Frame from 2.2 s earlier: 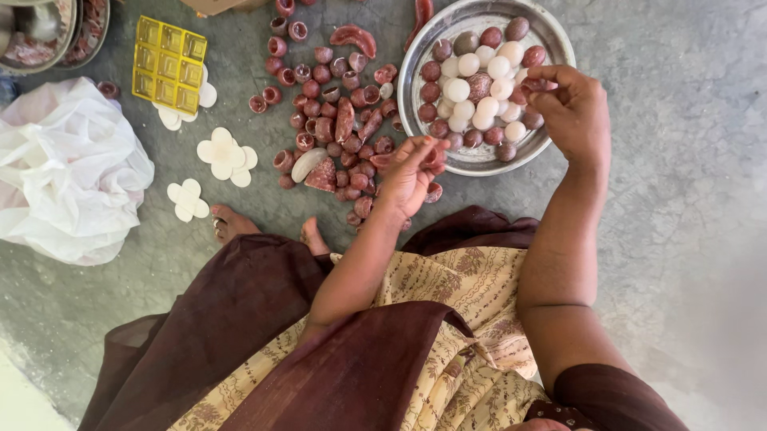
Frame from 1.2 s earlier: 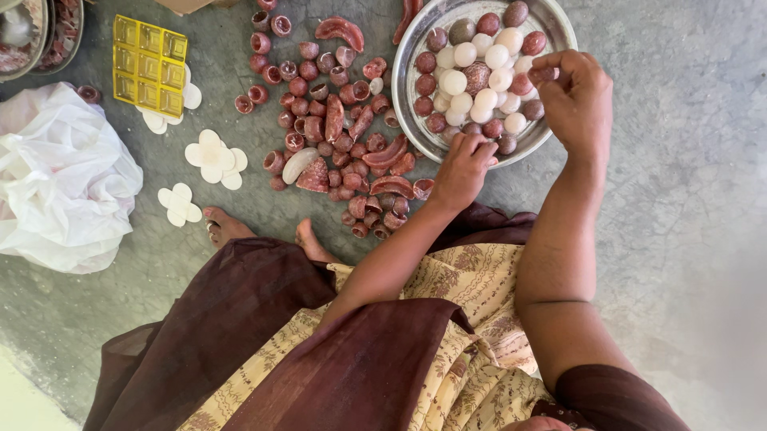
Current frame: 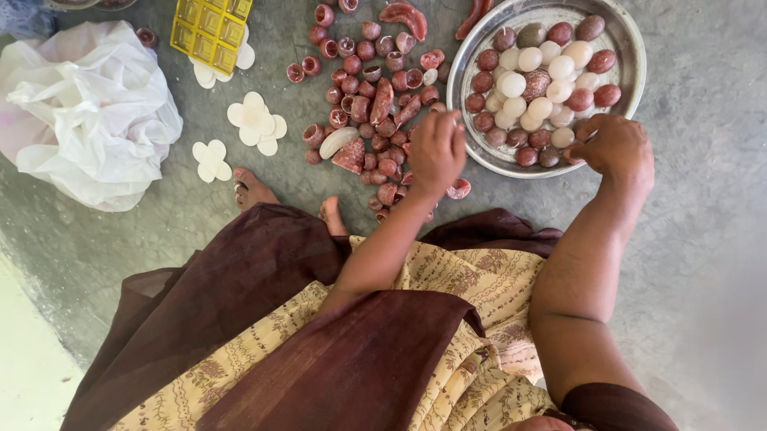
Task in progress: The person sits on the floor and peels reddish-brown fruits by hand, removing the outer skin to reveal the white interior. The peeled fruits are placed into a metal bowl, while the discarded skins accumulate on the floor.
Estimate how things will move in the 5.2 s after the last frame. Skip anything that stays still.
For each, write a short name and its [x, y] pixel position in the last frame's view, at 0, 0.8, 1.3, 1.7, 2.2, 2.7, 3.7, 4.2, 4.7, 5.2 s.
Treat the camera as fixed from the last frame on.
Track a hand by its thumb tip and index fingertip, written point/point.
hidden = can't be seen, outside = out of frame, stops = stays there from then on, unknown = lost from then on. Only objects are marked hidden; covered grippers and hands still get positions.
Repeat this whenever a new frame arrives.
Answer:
red round fruit shell: hidden hidden hidden hidden [435, 115] [485, 155] stops
pinkish round fruit shell: hidden hidden hidden hidden hidden hidden [406, 80] [469, 136] stops
left hand: [462, 123]/[457, 112] [513, 173]/[506, 159] [516, 168]/[509, 156] [460, 122]/[463, 107] [452, 122]/[447, 113] [490, 166]/[489, 153] [422, 96]/[413, 69] [479, 151]/[468, 140] [476, 146]/[475, 138] [410, 98]/[398, 74]
right hand: [571, 158]/[581, 140] [574, 110]/[590, 98] [570, 110]/[584, 99] [568, 110]/[582, 98] [563, 112]/[578, 98] [559, 111]/[573, 96] [554, 113]/[570, 97] stops

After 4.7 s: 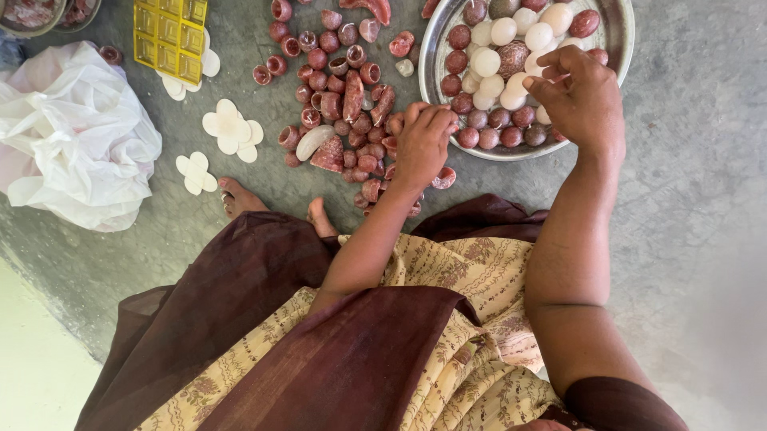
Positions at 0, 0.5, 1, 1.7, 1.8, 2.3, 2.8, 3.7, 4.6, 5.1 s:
reddish-brown round fruit shell: hidden hidden [365, 76] [440, 101] stops
brownish round fruit shell: hidden hidden hidden hidden hidden [348, 50] [423, 75] [433, 70] stops
mauve-brown round fruit shell: hidden hidden hidden hidden hidden hidden hidden hidden [363, 37] [438, 49]
left hand: [456, 127]/[454, 119] [382, 83]/[365, 59] [383, 97]/[378, 78] [437, 116]/[452, 86] [434, 119]/[453, 88] [364, 74]/[357, 37] [432, 84]/[423, 63] [423, 87]/[434, 56] [373, 46]/[363, 21] [450, 58]/[447, 37]

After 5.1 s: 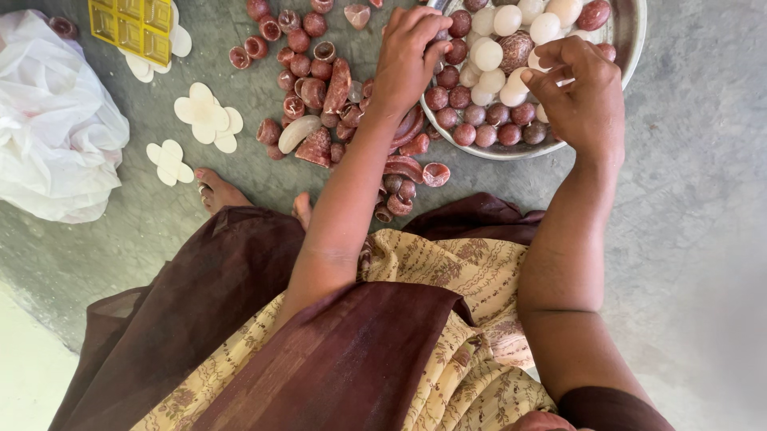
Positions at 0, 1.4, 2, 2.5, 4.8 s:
left hand: [449, 43]/[448, 20] [444, 26]/[433, 1] [445, 12]/[447, 0] [358, 15]/[353, 2] unknown

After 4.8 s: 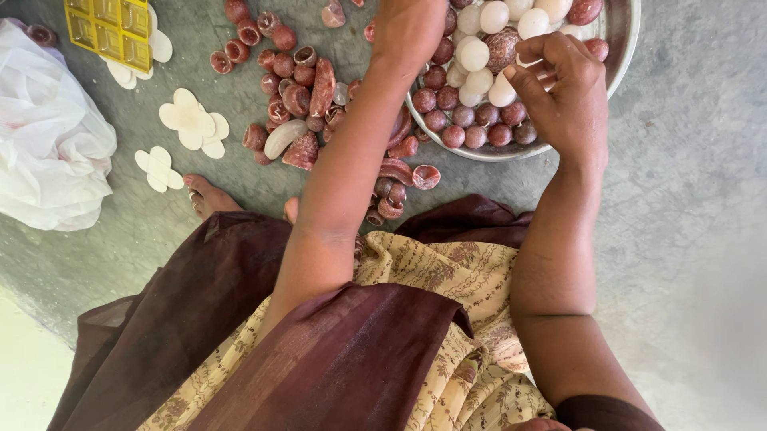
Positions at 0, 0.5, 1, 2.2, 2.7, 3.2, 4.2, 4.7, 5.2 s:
dark brown round fruit shell: hidden hidden hidden hidden hidden hidden [637, 53] [577, 98] [575, 102]
right hand: [512, 72]/[525, 51] [513, 73]/[524, 53] [514, 72]/[524, 57] [509, 74]/[520, 54] [511, 74]/[522, 52] [507, 72]/[518, 56] [617, 74]/[643, 43] [579, 115]/[588, 83] [580, 116]/[586, 90]

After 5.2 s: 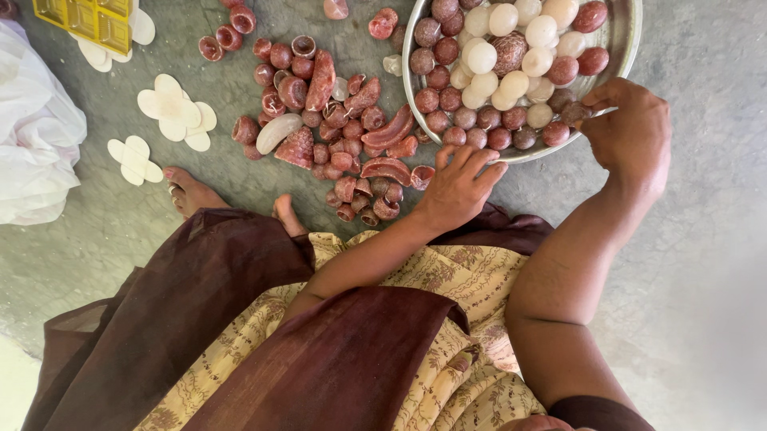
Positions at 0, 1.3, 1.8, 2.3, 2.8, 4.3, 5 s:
red oval fruit shell: hidden hidden hidden hidden [452, 108] [592, 75] [591, 75]
red round fruit shell: hidden hidden hidden hidden [442, 131] [480, 131] [500, 121]
grey-brown round fruit shell: hidden hidden hidden hidden [438, 157] [461, 154] [468, 140]
left hand: [492, 182]/[502, 165] [279, 9]/[276, 7] unknown
right hand: [581, 126]/[587, 101] [561, 77]/[581, 57] [557, 71]/[575, 57] [572, 63]/[579, 48] [463, 124]/[453, 87] [580, 86]/[599, 69] [498, 148]/[484, 112]

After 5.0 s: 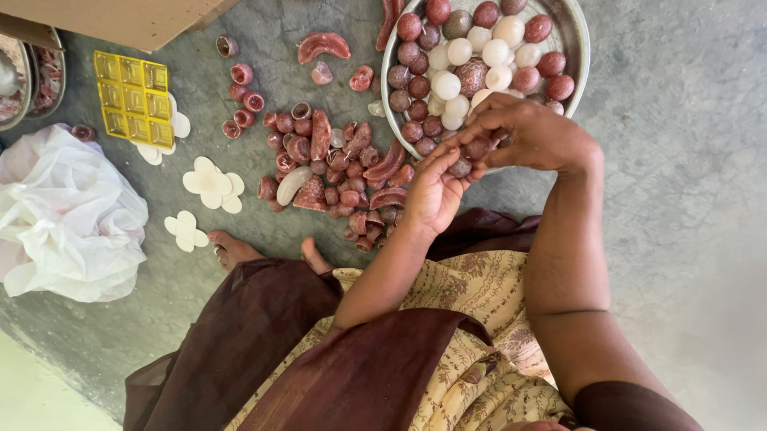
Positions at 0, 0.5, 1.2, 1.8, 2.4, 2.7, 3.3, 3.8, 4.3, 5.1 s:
red round fruit shell: [478, 146] [580, 59] [569, 59] [558, 59] stops
grey-brown round fruit shell: [459, 166] [455, 167] [459, 153] [606, 31] [579, 34] [580, 33] [575, 46] hidden hidden [543, 27]
handful of red fruit shells: [242, 102] [242, 102] [242, 102] [242, 102] [242, 102] [242, 102] [242, 102] [242, 102] [241, 78] [380, 148]
left hand: [454, 150]/[468, 131] [453, 153]/[464, 142] [440, 142]/[462, 126] [451, 147]/[457, 121] [460, 158]/[465, 142] [463, 159]/[470, 147] [443, 164]/[441, 149] [265, 96]/[220, 91] [281, 78]/[257, 55] [380, 142]/[393, 91]
right hand: [484, 169]/[463, 140] [590, 75]/[582, 48] [545, 72]/[556, 48] [597, 52]/[608, 24] [586, 63]/[588, 22] [585, 61]/[589, 27] [578, 71]/[580, 47] [544, 57]/[543, 35] [561, 64]/[555, 46] [444, 129]/[435, 94]

